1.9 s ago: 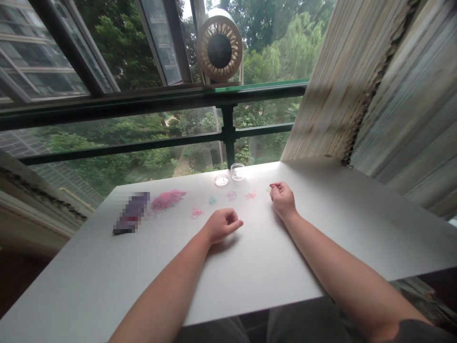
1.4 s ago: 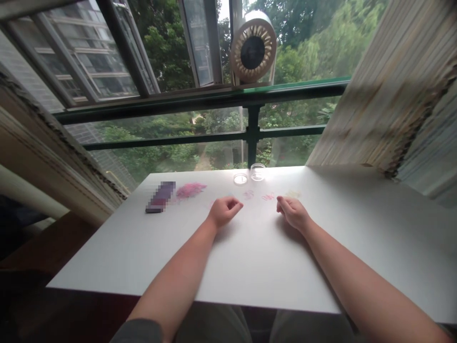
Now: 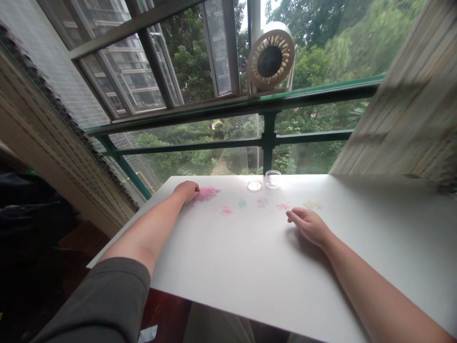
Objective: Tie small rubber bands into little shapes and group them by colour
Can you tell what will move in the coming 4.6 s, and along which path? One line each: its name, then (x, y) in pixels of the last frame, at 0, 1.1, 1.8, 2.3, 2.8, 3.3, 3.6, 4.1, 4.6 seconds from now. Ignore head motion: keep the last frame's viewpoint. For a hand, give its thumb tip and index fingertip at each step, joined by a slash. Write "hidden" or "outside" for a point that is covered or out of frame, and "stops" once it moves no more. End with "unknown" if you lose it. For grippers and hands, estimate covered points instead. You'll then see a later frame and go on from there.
small light blue rubber band: (198, 192) (269, 220) (271, 224) (271, 226) stops
left hand: (197, 195)/(199, 194) (267, 220)/(268, 221) (267, 224)/(267, 226) (267, 228)/(269, 230) stops
right hand: (286, 212)/(290, 224) (273, 226)/(273, 219) (276, 228)/(277, 230) (276, 229)/(276, 230) (277, 228)/(277, 231) (273, 231)/(273, 231) (273, 231)/(275, 234) (277, 231)/(277, 233) (277, 235)/(276, 230)

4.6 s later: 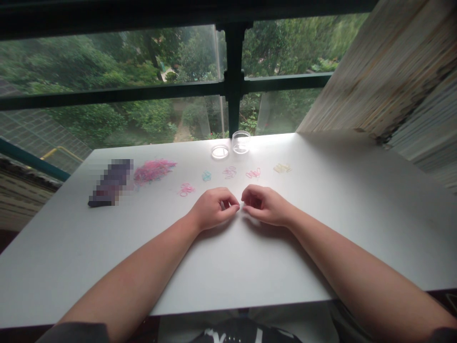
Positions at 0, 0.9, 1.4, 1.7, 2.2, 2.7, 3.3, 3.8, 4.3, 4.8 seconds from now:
small light blue rubber band: (241, 204) (241, 204) (227, 194) (194, 170) (202, 173) hidden hidden hidden hidden hidden
left hand: (237, 208)/(237, 209) (236, 207)/(237, 209) (225, 195)/(226, 198) (193, 171)/(195, 172) (199, 174)/(201, 174) (191, 168)/(192, 168) (120, 182)/(126, 172) (141, 193)/(142, 183) (143, 195)/(144, 187) (142, 186)/(142, 181)
right hand: (247, 210)/(246, 205) (250, 206)/(249, 207) (251, 205)/(250, 206) (248, 203)/(249, 206) (247, 202)/(247, 206) (247, 202)/(248, 206) (247, 197)/(249, 200) stops

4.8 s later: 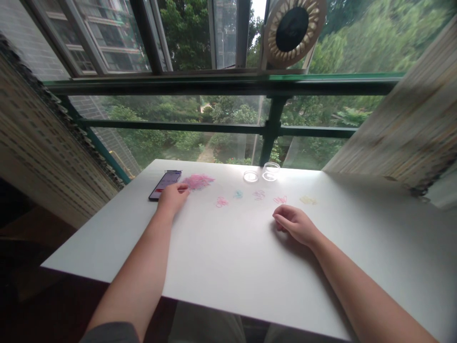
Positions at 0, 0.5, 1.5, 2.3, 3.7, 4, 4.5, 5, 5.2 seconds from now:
small light blue rubber band: hidden hidden hidden hidden (192, 192) (192, 194) (195, 193) (258, 205) (269, 215)
left hand: (189, 192)/(188, 187) (178, 191)/(183, 189) (181, 192)/(182, 190) (186, 187)/(185, 182) (189, 196)/(191, 195) (188, 201)/(191, 196) (193, 198)/(195, 190) (258, 208)/(258, 201) (268, 217)/(269, 212)

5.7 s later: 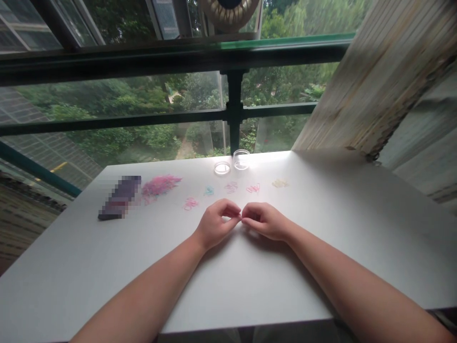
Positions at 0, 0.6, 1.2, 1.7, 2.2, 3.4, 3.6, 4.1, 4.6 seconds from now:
small light blue rubber band: (241, 217) (243, 218) (242, 218) (242, 217) (241, 216) (224, 200) (201, 187) (206, 190) hidden
left hand: (240, 218)/(239, 214) (241, 220)/(241, 222) (240, 217)/(241, 220) (240, 217)/(241, 220) (238, 217)/(239, 220) (222, 199)/(223, 201) (202, 186)/(202, 187) (204, 188)/(205, 188) (192, 183)/(193, 183)

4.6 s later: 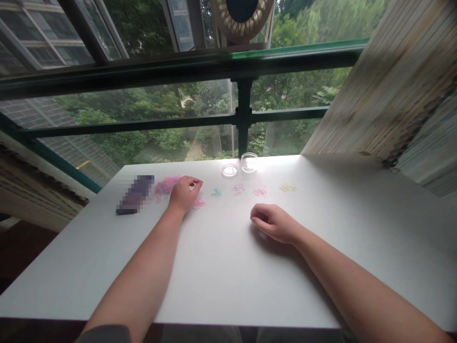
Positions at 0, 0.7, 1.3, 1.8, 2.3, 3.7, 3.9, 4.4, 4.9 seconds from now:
left hand: (201, 184)/(201, 184) (169, 200)/(170, 196) (177, 193)/(177, 192) (171, 192)/(172, 190) (173, 193)/(173, 192) (178, 195)/(176, 195) (177, 194)/(176, 193) (174, 194)/(174, 189) (186, 202)/(193, 196)

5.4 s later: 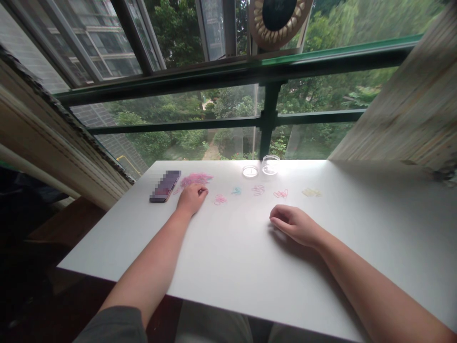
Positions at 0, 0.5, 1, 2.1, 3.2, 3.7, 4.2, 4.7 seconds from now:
small pink rubber band: hidden hidden hidden (196, 189) (269, 215) stops
left hand: (206, 192)/(207, 192) (189, 186)/(190, 182) (190, 191)/(193, 182) (198, 189)/(197, 188) (267, 218)/(266, 213) (267, 219)/(266, 219) (263, 219)/(265, 221) (263, 218)/(263, 220)

